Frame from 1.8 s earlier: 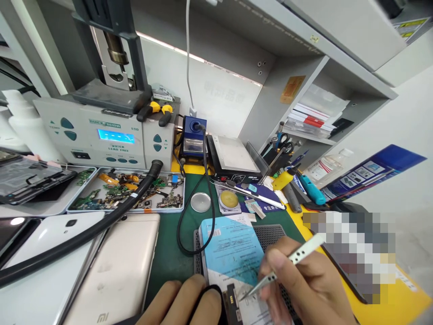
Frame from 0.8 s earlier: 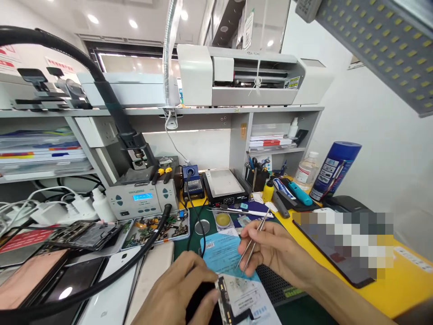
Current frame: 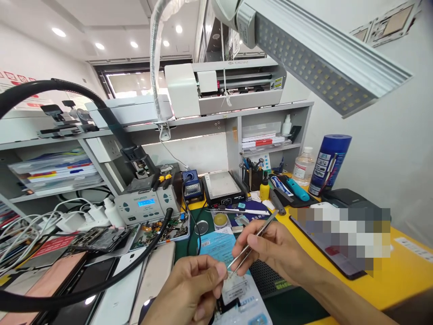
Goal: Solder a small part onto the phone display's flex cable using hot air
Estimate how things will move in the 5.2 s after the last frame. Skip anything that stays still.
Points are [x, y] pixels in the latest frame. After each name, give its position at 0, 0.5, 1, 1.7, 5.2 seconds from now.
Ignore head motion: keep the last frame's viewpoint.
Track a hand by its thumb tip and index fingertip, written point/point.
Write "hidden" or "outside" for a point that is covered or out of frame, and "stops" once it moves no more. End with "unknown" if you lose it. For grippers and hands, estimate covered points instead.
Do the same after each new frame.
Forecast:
silver metal tweezers: [252, 243] [266, 241] [267, 240] [262, 233] [246, 226]
phone display with flex cable: [183, 305] [183, 305] [183, 305] [183, 305] [176, 314]
left hand: [231, 259]/[217, 287] [231, 270]/[225, 300] [235, 265]/[239, 286] [209, 286]/[215, 310] outside/[158, 308]
right hand: [247, 237]/[241, 248] [264, 238]/[253, 241] [265, 237]/[254, 240] [261, 229]/[252, 231] [235, 222]/[232, 230]

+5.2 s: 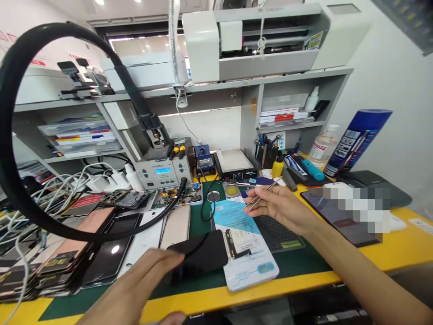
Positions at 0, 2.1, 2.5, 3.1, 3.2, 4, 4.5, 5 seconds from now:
silver metal tweezers: [264, 193] [254, 190] [250, 170] [248, 160] [249, 162] [265, 170] [245, 200] [246, 195]
phone display with flex cable: [198, 255] [202, 200] [214, 206] [225, 200] [226, 200] [208, 191] [200, 187] [201, 188]
left hand: [180, 293]/[181, 250] [217, 207]/[188, 183] [206, 205]/[195, 180] [213, 211]/[207, 187] [214, 218]/[207, 186] [199, 199]/[203, 195] [192, 194]/[196, 190] [193, 196]/[196, 192]
right hand: [253, 188]/[248, 196] [243, 189]/[241, 206] [230, 170]/[247, 186] [230, 172]/[242, 183] [231, 171]/[243, 182] [261, 156]/[253, 172] [240, 195]/[235, 205] [244, 189]/[235, 196]

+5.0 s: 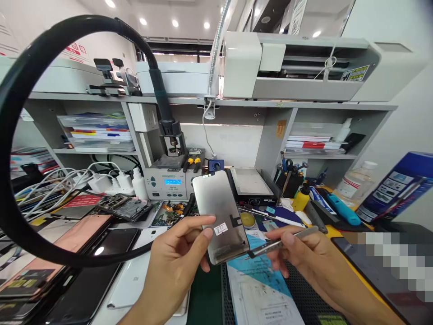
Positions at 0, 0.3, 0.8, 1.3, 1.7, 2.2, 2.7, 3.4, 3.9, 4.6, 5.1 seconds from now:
silver metal tweezers: [282, 242] [279, 244] [276, 242] [280, 236] [295, 230] [282, 242] [277, 238] [286, 236] [286, 232] [290, 231] [293, 227]
phone display with flex cable: [220, 218] [219, 220] [219, 220] [223, 215] [223, 214] [224, 214] [225, 214] [226, 213] [226, 213] [231, 219] [233, 222]
left hand: [211, 229]/[214, 222] [213, 229]/[215, 221] [214, 230]/[215, 222] [225, 236]/[216, 215] [224, 234]/[215, 213] [222, 237]/[216, 215] [221, 240]/[217, 216] [220, 240]/[218, 218] [221, 240]/[217, 217] [229, 242]/[222, 219] [229, 243]/[223, 221]
right hand: [281, 234]/[265, 239] [282, 234]/[266, 238] [278, 231]/[263, 237] [283, 224]/[266, 232] [297, 213]/[284, 226] [284, 231]/[266, 241] [280, 227]/[264, 237] [284, 225]/[266, 233] [287, 220]/[270, 227] [289, 220]/[274, 232] [292, 219]/[275, 223]

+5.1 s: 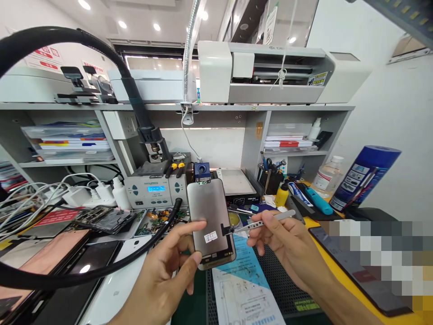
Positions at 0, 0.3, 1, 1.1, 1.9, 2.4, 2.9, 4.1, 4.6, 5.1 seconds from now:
silver metal tweezers: [264, 222] [267, 220] [260, 221] [260, 221] [243, 239] [241, 232] [242, 235] [245, 231] stops
phone display with flex cable: [211, 224] [206, 220] [206, 224] [205, 223] [197, 219] [174, 222] [175, 221] [179, 224] [188, 227] [187, 227]
left hand: [205, 245]/[202, 224] [204, 239]/[199, 217] [202, 238]/[201, 223] [203, 240]/[201, 222] [200, 241]/[200, 222] [194, 234]/[190, 223] [196, 233]/[187, 221] [198, 236]/[196, 230] [211, 249]/[208, 241] [206, 243]/[207, 246]
right hand: [261, 215]/[249, 220] [267, 207]/[257, 217] [259, 213]/[247, 218] [260, 213]/[248, 217] [243, 230]/[232, 236] [238, 227]/[228, 229] [238, 226]/[226, 233] [242, 221]/[230, 233] [244, 220]/[231, 237] [245, 223]/[232, 238]

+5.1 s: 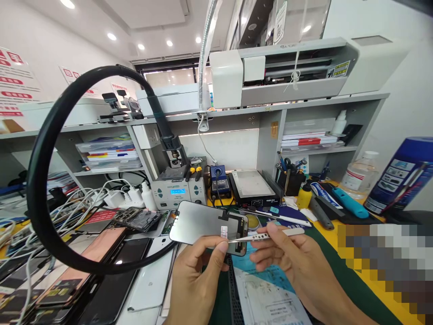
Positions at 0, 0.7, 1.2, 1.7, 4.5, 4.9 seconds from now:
silver metal tweezers: [267, 236] [276, 240] [287, 240] [301, 219] [306, 276] [300, 269]
phone display with flex cable: [209, 227] [215, 230] [212, 228] [216, 229] [234, 277] [248, 292]
right hand: [265, 224]/[252, 239] [273, 234]/[258, 235] [284, 236]/[270, 232] [286, 215]/[275, 226] [268, 248]/[275, 259] [266, 254]/[281, 264]

